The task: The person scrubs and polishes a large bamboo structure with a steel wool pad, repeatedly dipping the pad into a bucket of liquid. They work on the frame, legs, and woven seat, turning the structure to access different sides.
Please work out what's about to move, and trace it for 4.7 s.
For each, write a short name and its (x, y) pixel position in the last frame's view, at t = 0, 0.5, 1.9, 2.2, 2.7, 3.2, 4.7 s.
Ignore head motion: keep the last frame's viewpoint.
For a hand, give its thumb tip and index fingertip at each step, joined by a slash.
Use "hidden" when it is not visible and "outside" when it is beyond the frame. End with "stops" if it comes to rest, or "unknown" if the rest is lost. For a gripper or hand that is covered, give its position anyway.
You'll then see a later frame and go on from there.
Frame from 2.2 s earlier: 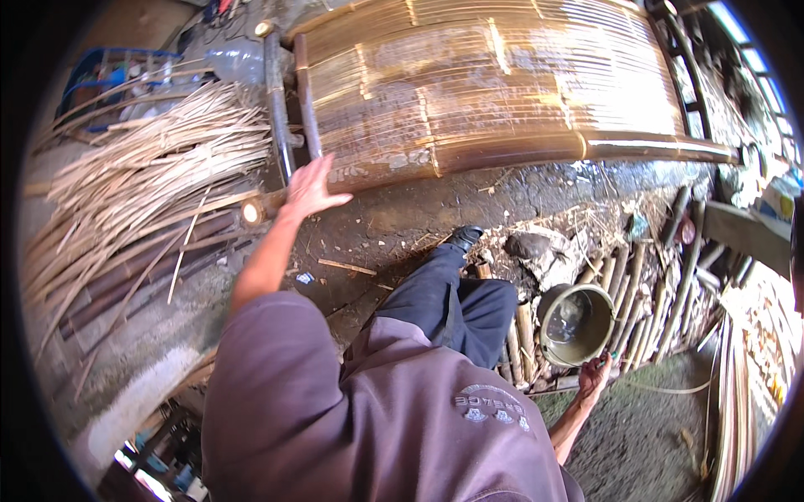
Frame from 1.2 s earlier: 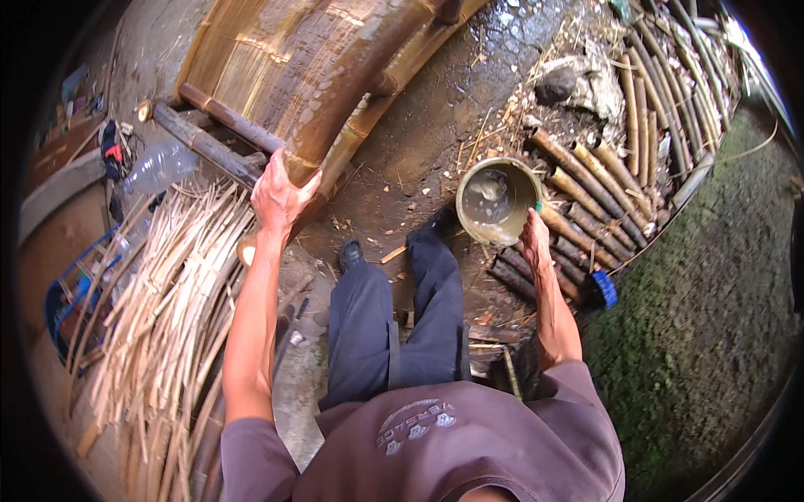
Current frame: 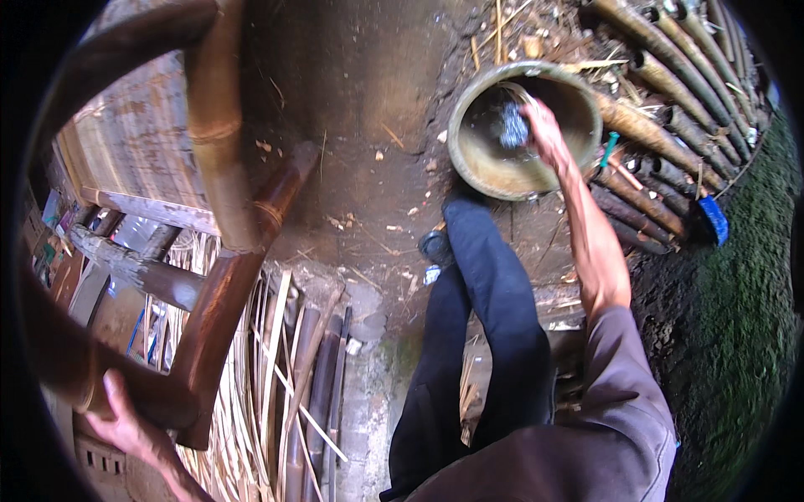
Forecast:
steel wool pad with pale rag: (513, 120) (686, 352) (124, 437) hidden hidden hidden (141, 501)
left hand: (103, 370)/(87, 367) (393, 351)/(296, 263) (128, 424)/(120, 392) (164, 358)/(170, 348) (172, 369)/(173, 357) (172, 369)/(180, 358) (162, 448)/(151, 418)
right hand: (523, 107)/(516, 105) (570, 174)/(560, 150) (162, 343)/(130, 357) unknown

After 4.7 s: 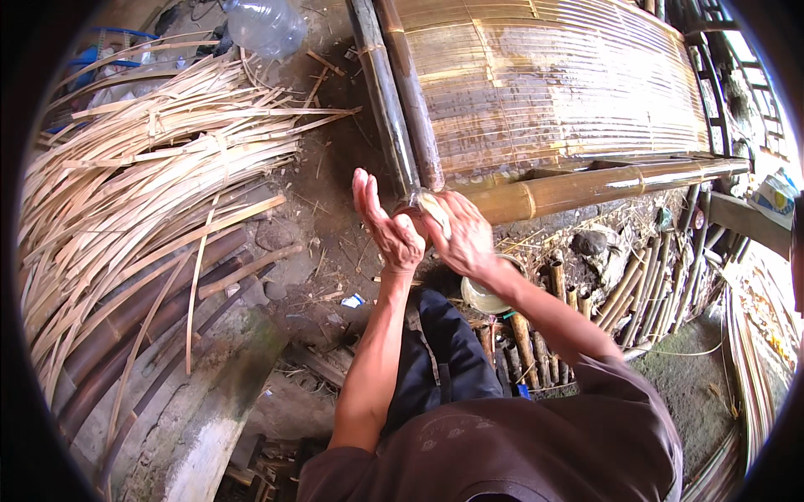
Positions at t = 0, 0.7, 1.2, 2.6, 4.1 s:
large bamboo bench: (540, 107) (544, 142) (515, 141) (583, 95) (507, 79)
steel wool pad with pale rag: (430, 211) (406, 217) (515, 203) (676, 165) (372, 212)
left hand: (398, 213)/(365, 175) (393, 207)/(368, 161) (410, 168)/(404, 142) (431, 213)/(419, 181) (388, 208)/(352, 191)
right hand: (416, 217)/(418, 196) (405, 222)/(410, 210) (496, 208)/(525, 211) (659, 170)/(675, 169) (385, 223)/(377, 214)

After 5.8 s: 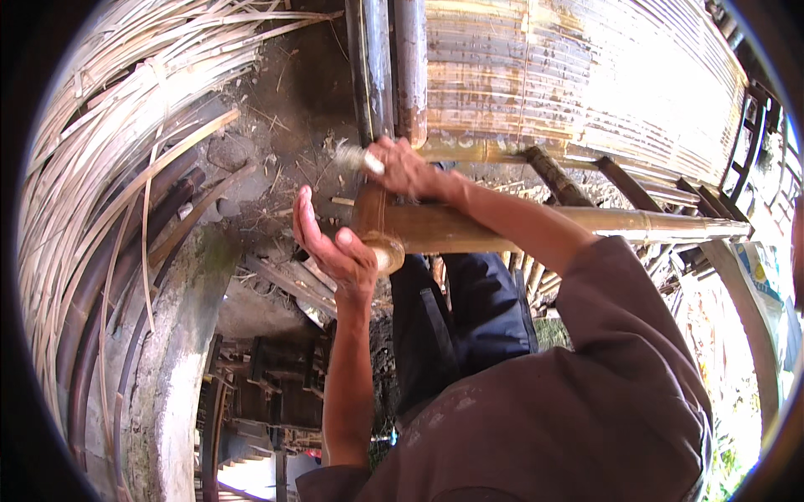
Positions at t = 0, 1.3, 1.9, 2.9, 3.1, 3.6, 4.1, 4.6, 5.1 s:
large bamboo bench: (565, 107) (567, 110) (575, 159) (527, 109) (528, 95) (537, 112) (596, 106) (596, 106) (542, 118)
steel wool pad with pale rag: (356, 157) (365, 180) (409, 195) (408, 132) (430, 119) (482, 98) (465, 89) (437, 119) (395, 124)
left hand: (339, 231)/(304, 196) (333, 223)/(302, 197) (334, 218)/(310, 185) (364, 220)/(338, 192) (355, 223)/(331, 198) (346, 218)/(332, 199) (391, 163)/(390, 188) (410, 176)/(383, 137) (341, 228)/(340, 213)
right hand: (386, 182)/(363, 164) (386, 224)/(397, 205) (389, 239)/(388, 227) (404, 144)/(400, 121) (442, 116)/(445, 103) (486, 97)/(465, 66) (483, 87)/(438, 47) (441, 110)/(427, 98) (401, 151)/(392, 144)

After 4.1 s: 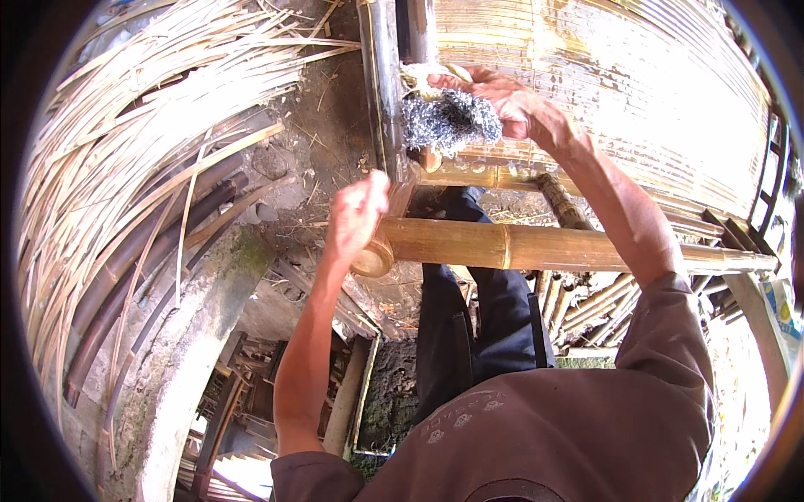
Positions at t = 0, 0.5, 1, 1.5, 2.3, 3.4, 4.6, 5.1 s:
large bamboo bench: (584, 119) (584, 119) (534, 140) (528, 117) (519, 119) (512, 107) (519, 117) (518, 124)
steel wool pad with pale rag: (446, 113) (437, 142) (419, 149) (426, 166) (510, 174) (461, 173) (559, 192) (577, 243)
left hand: (385, 178)/(387, 201) (402, 190)/(383, 155) (346, 232)/(350, 221) (354, 231)/(355, 221) (351, 238)/(354, 225) (351, 240)/(356, 227) (347, 239)/(352, 226) (350, 235)/(351, 222)
right hand: (457, 110)/(425, 77) (438, 134)/(429, 123) (423, 174)/(415, 168) (428, 185)/(421, 176) (519, 191)/(497, 186) (490, 188)/(470, 173) (555, 191)/(561, 189) (562, 237)/(567, 231)

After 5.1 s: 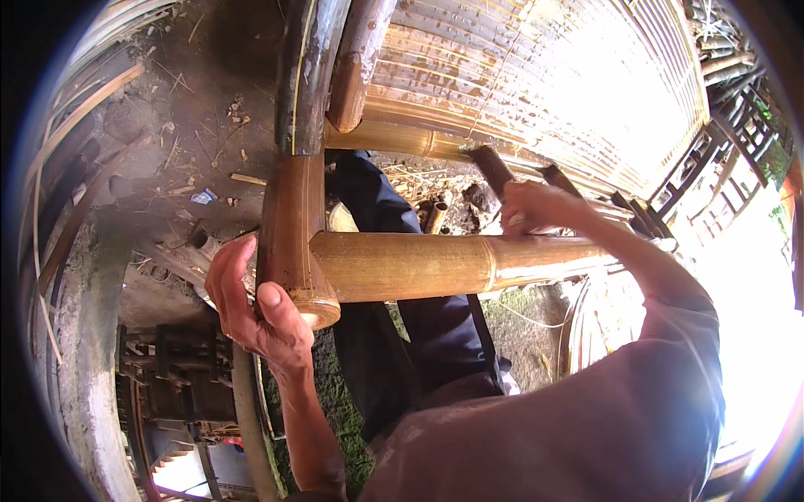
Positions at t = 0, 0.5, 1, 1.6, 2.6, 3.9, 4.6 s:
large bamboo bench: (521, 107) (524, 100) (526, 91) (547, 114) (570, 121) (583, 186) (584, 211)
steel wool pad with pale rag: (511, 226) (485, 177) (485, 144) (516, 193) (528, 299) (472, 165) (495, 136)
left hand: (264, 285)/(248, 240) (266, 285)/(252, 242) (264, 286)/(251, 243) (260, 280)/(252, 240) (299, 210)/(279, 173) (579, 223)/(598, 168) (580, 231)/(596, 177)
right hand: (495, 218)/(500, 211) (498, 181)/(503, 172) (502, 160)/(505, 154) (516, 185)/(518, 186) (548, 304)/(543, 287) (488, 172)/(472, 147) (491, 167)/(485, 117)

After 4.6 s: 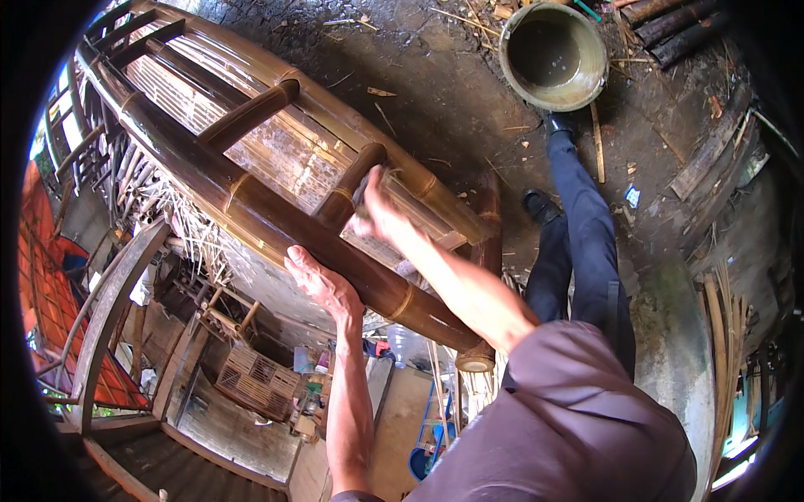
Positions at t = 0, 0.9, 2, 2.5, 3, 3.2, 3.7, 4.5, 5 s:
large bamboo bench: (258, 163) (284, 170) (265, 165) (288, 176) (258, 163) (250, 164) (269, 144) (314, 199) (291, 189)
olive green bucket: (553, 56) (553, 56) (553, 56) (553, 56) (553, 56) (553, 56) (553, 56) (561, 57) (616, 46)
steel wool pad with pale rag: (367, 198) (532, 58) (342, 173) (405, 143) (162, 160) (263, 202) (336, 45) (585, 65) (585, 65)
left hand: (294, 250)/(293, 248) (299, 274)/(304, 260) (297, 277)/(304, 258) (308, 281)/(323, 258) (308, 256)/(309, 236) (306, 254)/(306, 232) (312, 265)/(329, 249) (318, 246)/(321, 238) (411, 269)/(370, 251)
right hand: (371, 172)/(371, 184) (528, 84)/(538, 70) (336, 169)/(330, 149) (409, 142)/(406, 134) (188, 183)/(164, 180) (244, 207)/(214, 202) (358, 68)/(358, 50) (589, 38)/(601, 45) (640, 24)/(651, 36)

